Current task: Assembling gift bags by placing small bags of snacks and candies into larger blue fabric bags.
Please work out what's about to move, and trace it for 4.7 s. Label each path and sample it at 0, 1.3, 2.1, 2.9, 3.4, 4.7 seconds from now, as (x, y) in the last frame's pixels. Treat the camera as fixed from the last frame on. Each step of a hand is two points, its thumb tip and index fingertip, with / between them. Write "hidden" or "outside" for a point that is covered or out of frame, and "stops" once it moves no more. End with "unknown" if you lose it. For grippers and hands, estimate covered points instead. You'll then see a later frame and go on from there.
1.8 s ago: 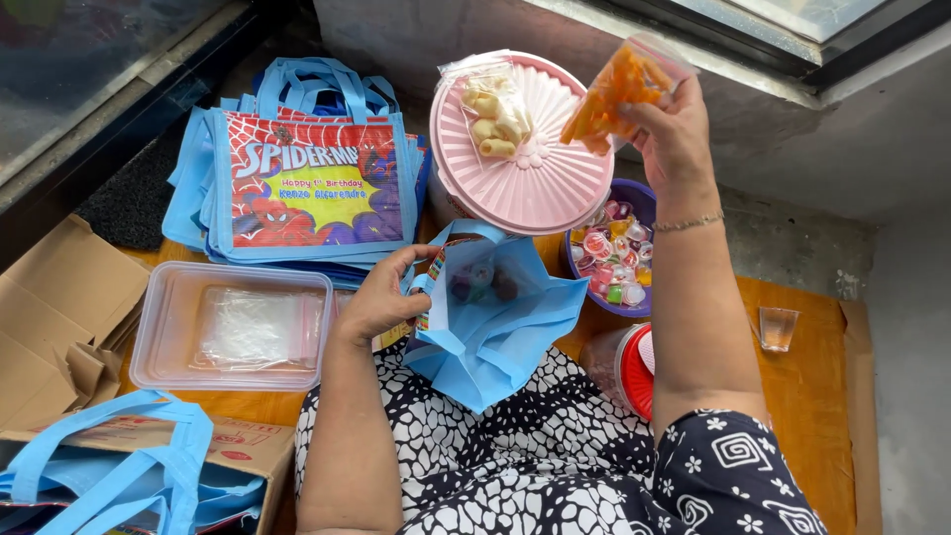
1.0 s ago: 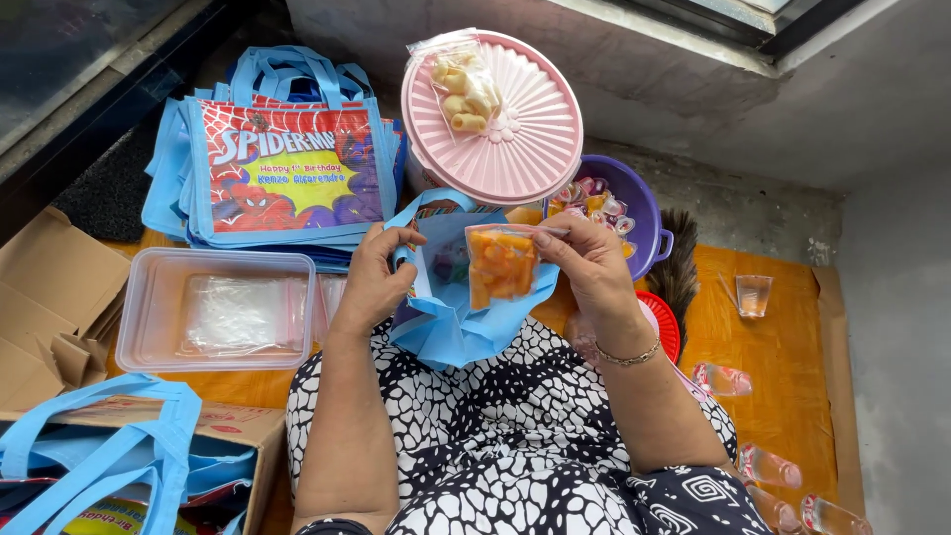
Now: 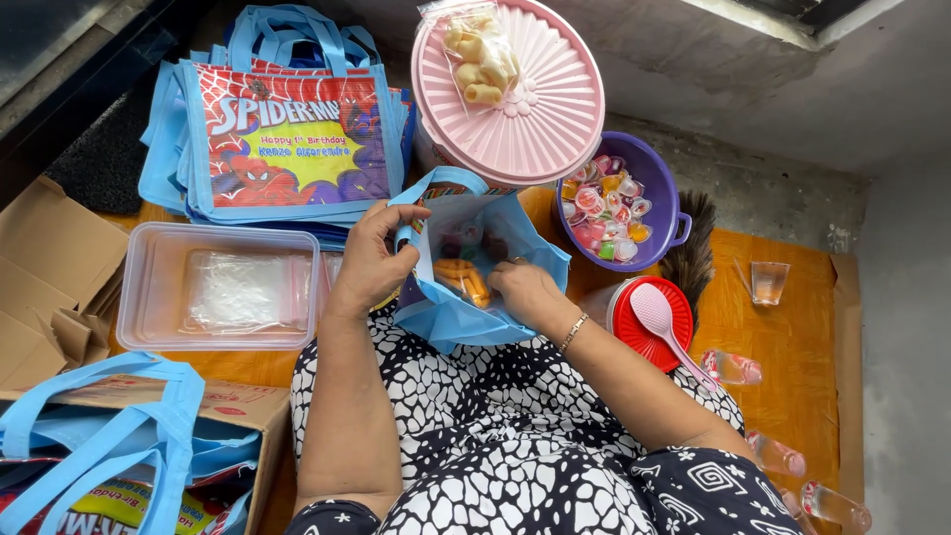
blue fabric gift bag: (475, 275) (478, 270) (473, 276) (478, 280) (472, 277) outside
clear packet of pale rolled snacks: (477, 58) (475, 56) (417, 262) outside stops
left hand: (404, 251)/(431, 214) (407, 256)/(435, 211) (402, 255)/(422, 213) (404, 261)/(416, 209) (421, 246)/(423, 216) (554, 514)/(539, 414)
right hand: (500, 289)/(495, 295) (476, 70)/(495, 46) (429, 259)/(429, 245) (527, 345)/(494, 317) (526, 302)/(516, 306) outside

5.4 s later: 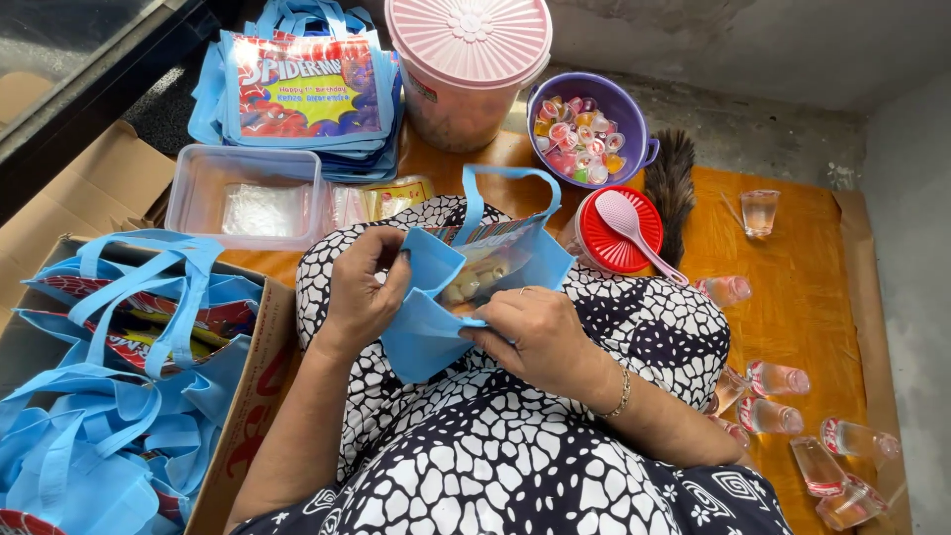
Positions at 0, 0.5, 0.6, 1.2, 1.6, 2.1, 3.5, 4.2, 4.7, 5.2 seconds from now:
blue fabric gift bag: (464, 294) (455, 300) (457, 298) (454, 305) (439, 312) (425, 316) (402, 332) (407, 330) (422, 308) (422, 320)
left hand: (403, 252)/(413, 241) (381, 304)/(422, 288) (429, 313)/(423, 289) (387, 309)/(391, 290) (346, 313)/(352, 296) (343, 316)/(349, 302) (322, 328)/(328, 322) (335, 304)/(341, 294) (337, 278)/(341, 264) (373, 302)/(384, 296)
right hand: (466, 328)/(473, 322) (446, 292)/(463, 296) (451, 277)/(465, 282) (546, 300)/(548, 277) (575, 297)/(587, 219) (495, 324)/(490, 293) (458, 296)/(469, 311) (494, 336)/(465, 314) (565, 414)/(546, 398) (475, 309)/(467, 278)

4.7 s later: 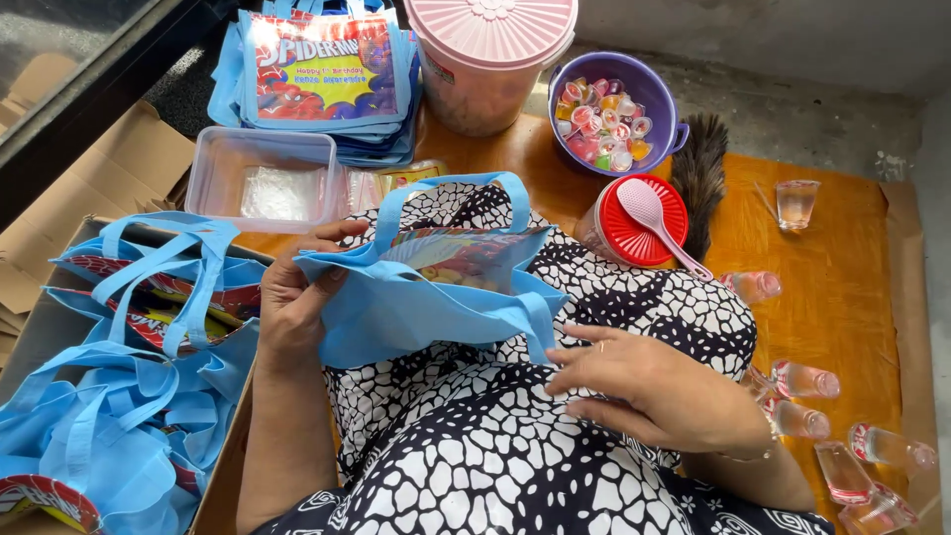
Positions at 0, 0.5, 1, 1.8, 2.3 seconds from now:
left hand: (342, 265)/(346, 251) (376, 291)/(387, 285) (380, 274)/(395, 269) (334, 273)/(344, 265) (338, 285)/(342, 275)
right hand: (568, 414)/(549, 396) (477, 303)/(474, 269) (506, 254)/(511, 239) (559, 313)/(560, 223) (508, 283)/(513, 195)

